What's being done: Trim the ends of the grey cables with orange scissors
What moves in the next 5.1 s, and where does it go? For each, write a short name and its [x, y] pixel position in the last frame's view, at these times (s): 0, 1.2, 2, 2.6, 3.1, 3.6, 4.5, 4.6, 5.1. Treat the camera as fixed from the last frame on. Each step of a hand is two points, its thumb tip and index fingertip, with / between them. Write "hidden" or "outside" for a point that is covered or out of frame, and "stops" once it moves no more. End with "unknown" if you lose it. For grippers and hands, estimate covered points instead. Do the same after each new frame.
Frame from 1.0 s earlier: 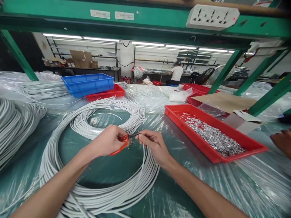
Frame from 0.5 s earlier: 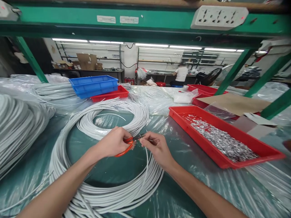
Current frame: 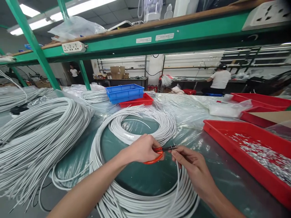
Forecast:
orange-handled scissors: [159, 153] [157, 148] [157, 150] [157, 151] [157, 151] [158, 152] [158, 148] stops
grey cable: [178, 176] [181, 173] [180, 174] [178, 173] [178, 174] [178, 175] [179, 173] [180, 173] [182, 181]
left hand: [162, 157]/[155, 159] [154, 147]/[150, 148] [158, 149]/[149, 149] [162, 150]/[150, 150] [161, 151]/[150, 150] [161, 153]/[153, 156] [168, 148]/[161, 154] [169, 146]/[166, 151] [174, 150]/[168, 154]
right hand: [171, 150]/[172, 159] [178, 146]/[173, 152] [176, 147]/[175, 154] [174, 148]/[173, 153] [173, 149]/[172, 154] [173, 150]/[172, 155] [176, 148]/[171, 148] [176, 148]/[171, 150] [172, 151]/[169, 161]

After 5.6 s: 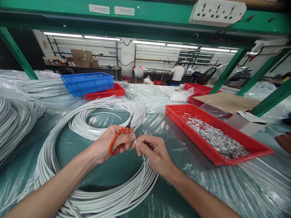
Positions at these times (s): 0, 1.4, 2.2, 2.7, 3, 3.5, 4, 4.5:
orange-handled scissors: [122, 136] [127, 141] [125, 138] [125, 137] [125, 136] [125, 138] [125, 138] [124, 135]
grey cable: [144, 165] [145, 167] [143, 164] [142, 162] [142, 161] [141, 160] [141, 161] [141, 158]
left hand: [137, 137]/[126, 148] [126, 148]/[122, 147] [130, 144]/[132, 143] [133, 144]/[133, 142] [132, 142]/[131, 141] [133, 142]/[133, 140] [131, 142]/[133, 141] [129, 139]/[126, 140]
right hand: [136, 141]/[134, 151] [134, 143]/[136, 154] [135, 139]/[136, 151] [134, 138]/[134, 146] [133, 138]/[133, 147] [133, 137]/[133, 144] [134, 137]/[133, 146] [138, 132]/[137, 140]

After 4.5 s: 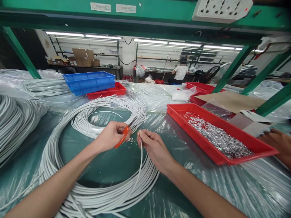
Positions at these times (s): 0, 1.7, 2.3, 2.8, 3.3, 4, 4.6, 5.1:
orange-handled scissors: [125, 133] [125, 133] [128, 132] [127, 134] [127, 135] [127, 137] [122, 128] [125, 133]
grey cable: [142, 156] outside hidden hidden hidden hidden hidden hidden
grey cable: hidden hidden hidden hidden hidden [162, 158] [142, 153] [145, 158]
left hand: [130, 137]/[127, 139] [129, 134]/[124, 137] [132, 135]/[124, 134] unknown
right hand: [139, 131]/[138, 139] outside unknown

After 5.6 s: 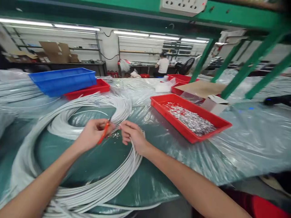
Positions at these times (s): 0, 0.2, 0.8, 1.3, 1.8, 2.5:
grey cable: [134, 150] [131, 145] stops

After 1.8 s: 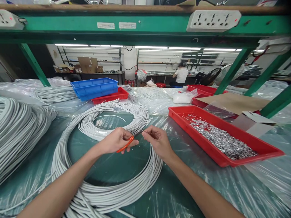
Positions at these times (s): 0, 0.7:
left hand: [140, 144]/[129, 149] [139, 137]/[127, 143]

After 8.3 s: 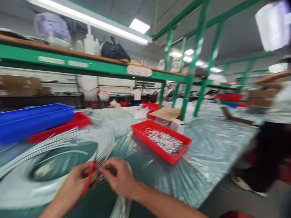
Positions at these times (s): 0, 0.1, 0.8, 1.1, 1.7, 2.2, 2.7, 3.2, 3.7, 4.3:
grey cable: hidden hidden [115, 190] [114, 186] [113, 188] [111, 193] [115, 182] [122, 176] outside outside
left hand: [104, 171]/[96, 180] [102, 172]/[97, 176] [99, 175]/[101, 172] [97, 175]/[99, 171] [100, 176]/[98, 175] [100, 173]/[98, 176] [93, 176]/[85, 183] [91, 172]/[82, 181] [91, 170]/[86, 177] [94, 171]/[85, 180]
right hand: [100, 171]/[99, 174] [101, 170]/[100, 174] [100, 166]/[103, 176] [99, 167]/[102, 175] [101, 170]/[101, 180] [101, 168]/[104, 178] [107, 160]/[107, 166] [110, 154]/[112, 160] [174, 205]/[174, 216] outside

